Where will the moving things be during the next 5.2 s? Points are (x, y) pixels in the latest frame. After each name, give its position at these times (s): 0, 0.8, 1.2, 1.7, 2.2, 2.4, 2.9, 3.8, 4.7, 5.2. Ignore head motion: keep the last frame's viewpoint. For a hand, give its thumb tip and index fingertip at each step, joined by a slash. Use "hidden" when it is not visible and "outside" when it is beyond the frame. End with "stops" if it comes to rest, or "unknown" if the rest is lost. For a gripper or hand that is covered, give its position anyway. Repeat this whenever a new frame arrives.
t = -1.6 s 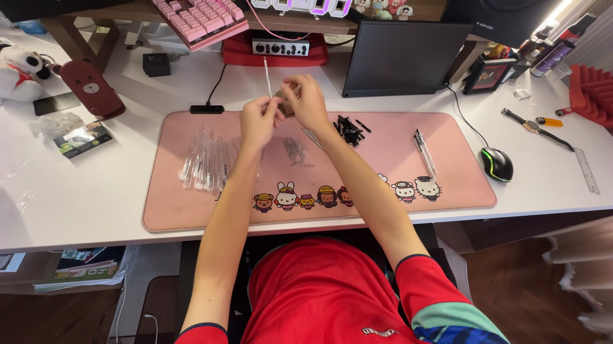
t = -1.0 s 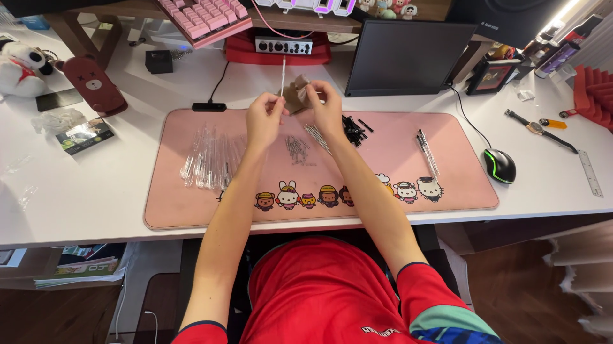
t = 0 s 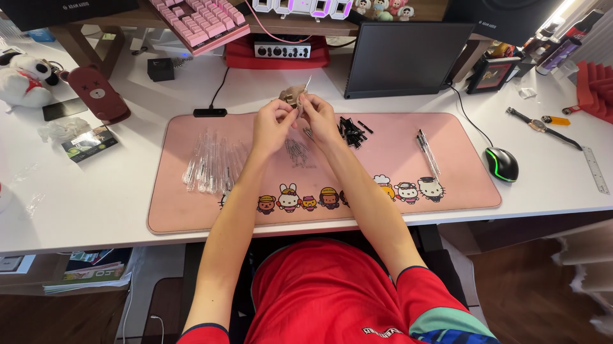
brown patterned cloth: (292, 97) (297, 99) (299, 98) (299, 98) (300, 99) (300, 97) (306, 98) (294, 103) stops
thin white pen refill: (303, 96) (306, 105) (305, 107) (306, 110) (306, 112) (304, 111) (290, 107) (284, 97) stops
left hand: (297, 112)/(295, 114) (299, 117)/(297, 117) (299, 118)/(301, 117) (302, 119)/(302, 119) (303, 125)/(303, 125) (301, 121)/(301, 111) (289, 110)/(290, 99) (290, 102)/(286, 99) (285, 98)/(281, 97) (282, 95)/(279, 94)
right hand: (300, 95)/(296, 103) (311, 91)/(305, 97) (315, 89)/(310, 95) (317, 91)/(311, 96) (317, 90)/(313, 97) (311, 91)/(307, 99) (318, 89)/(312, 97) (291, 107)/(290, 108) (286, 109)/(289, 111) (286, 110)/(290, 113)

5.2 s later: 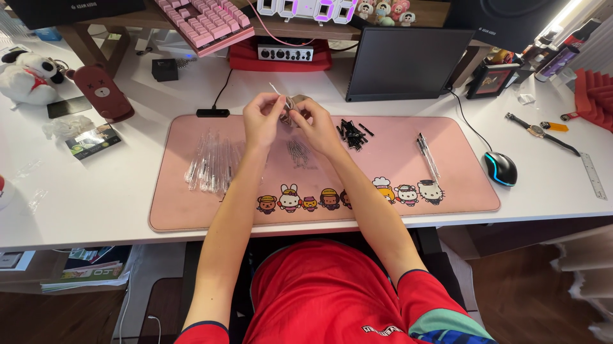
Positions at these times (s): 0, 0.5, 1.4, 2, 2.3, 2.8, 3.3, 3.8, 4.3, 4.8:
thin white pen refill: (284, 99) (276, 97) (290, 103) (286, 100) (278, 98) (260, 85) (301, 96) (295, 96) (274, 85) (296, 99)
left hand: (285, 97)/(281, 96) (272, 91)/(271, 90) (291, 99)/(287, 99) (286, 96)/(283, 95) (275, 90)/(273, 90) (268, 88)/(271, 89) (299, 109)/(297, 107) (293, 108)/(291, 106) (273, 95)/(273, 97) (294, 109)/(293, 108)
right hand: (288, 111)/(291, 114) (291, 109)/(294, 114) (291, 109)/(295, 114) (291, 109)/(294, 114) (291, 109)/(294, 114) (300, 102)/(300, 106) (303, 98)/(297, 102) (300, 85)/(297, 96) (298, 90)/(298, 88) (298, 113)/(291, 103)

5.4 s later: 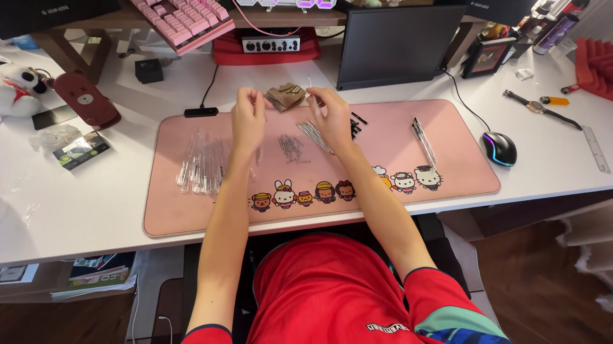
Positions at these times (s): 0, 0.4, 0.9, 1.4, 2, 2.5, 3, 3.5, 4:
thin white pen refill: (312, 96) (331, 90) (335, 86) (337, 85) (332, 89) (327, 92) (316, 98) (313, 102) (303, 112)
clear pen barrel: (258, 155) (259, 150) (265, 125) (284, 110) (293, 131) stops
left hand: (258, 96)/(258, 98) (269, 131)/(259, 132) (268, 126)/(257, 128) (290, 106)/(292, 104) (301, 120)/(306, 119) stops
right hand: (310, 97)/(305, 92) (323, 91)/(320, 82) (336, 88)/(351, 66) (343, 82)/(359, 66) (341, 81)/(355, 67) (336, 84)/(347, 69) (326, 89)/(332, 74) (322, 91)/(327, 77) (318, 94)/(317, 89)

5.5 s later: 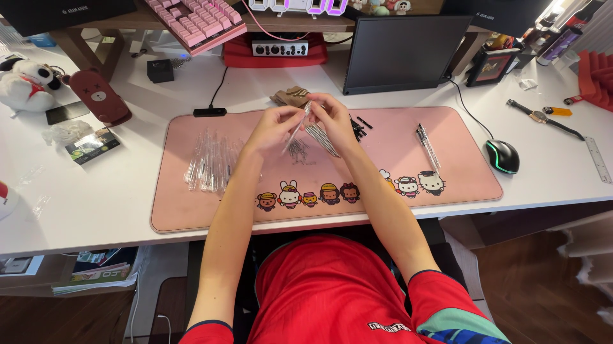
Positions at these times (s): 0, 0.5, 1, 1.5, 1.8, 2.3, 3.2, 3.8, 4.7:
thin white pen refill: (299, 126) (319, 99) (302, 127) hidden hidden hidden hidden hidden hidden
clear pen barrel: (297, 128) (318, 99) (301, 127) (272, 115) (266, 125) hidden hidden hidden hidden
black pen clicker piece: (364, 122) (364, 122) (364, 122) (364, 122) (364, 122) (364, 121) (370, 127) (290, 93) (261, 84)
left hand: (307, 115)/(311, 114) (269, 88)/(301, 106) (307, 118)/(312, 117) (280, 123)/(272, 116) (267, 131)/(260, 126) (271, 130)/(262, 126) (271, 125)/(261, 125) (299, 103)/(300, 104) (268, 94)/(273, 95)
right hand: (313, 104)/(307, 95) (347, 85)/(341, 83) (315, 101)/(310, 95) (366, 108)/(367, 104) (374, 120)/(375, 119) (367, 120)/(372, 122) (375, 129)/(376, 127) (299, 106)/(300, 102) (293, 89)/(294, 85)

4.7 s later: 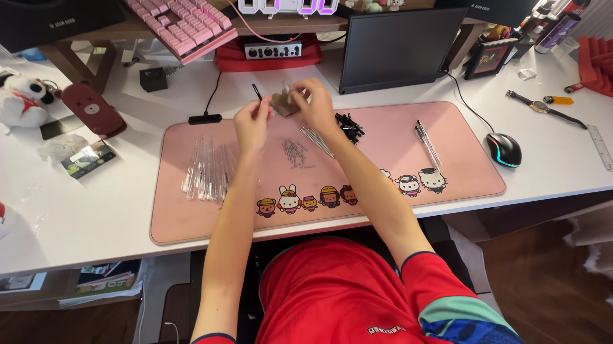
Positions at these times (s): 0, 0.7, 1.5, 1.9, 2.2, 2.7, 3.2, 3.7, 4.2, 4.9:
brown patterned cloth: (284, 102) (291, 95) (290, 98) (294, 97) (293, 98) (295, 96) (297, 96) (295, 99) stops
black pen clicker piece: (258, 93) (290, 104) (289, 105) (292, 104) (291, 105) (292, 105) (295, 106) (293, 106) (290, 101) (286, 103)
left hand: (266, 99)/(271, 100) (292, 109)/(289, 107) (292, 113)/(288, 110) (295, 110)/(291, 110) (294, 110)/(291, 109) (294, 111)/(290, 108) (294, 112)/(291, 108) (295, 113)/(292, 109) (289, 105)/(284, 98) (290, 105)/(280, 99)
right hand: (291, 93)/(291, 89) (302, 97)/(299, 94) (296, 98)/(291, 105) (302, 96)/(297, 104) (297, 97)/(295, 106) (301, 97)/(297, 105) (304, 94)/(301, 101) (298, 99)/(297, 108) stops

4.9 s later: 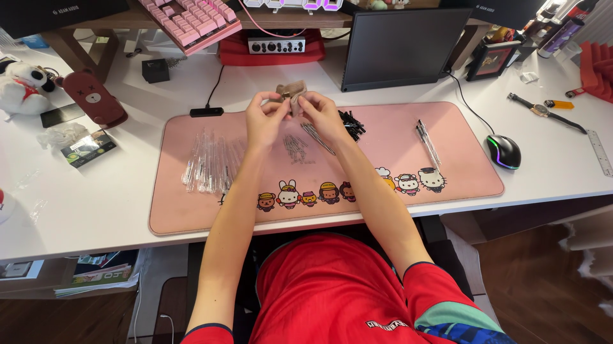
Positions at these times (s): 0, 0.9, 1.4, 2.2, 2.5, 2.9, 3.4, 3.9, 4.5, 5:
left hand: (289, 101)/(280, 94) (290, 101)/(296, 117) (287, 100)/(294, 120) (291, 103)/(295, 115) (291, 103)/(295, 114) (291, 102)/(294, 112) (293, 104)/(293, 110) (293, 107)/(289, 108) (292, 110)/(290, 111) (292, 110)/(292, 113)

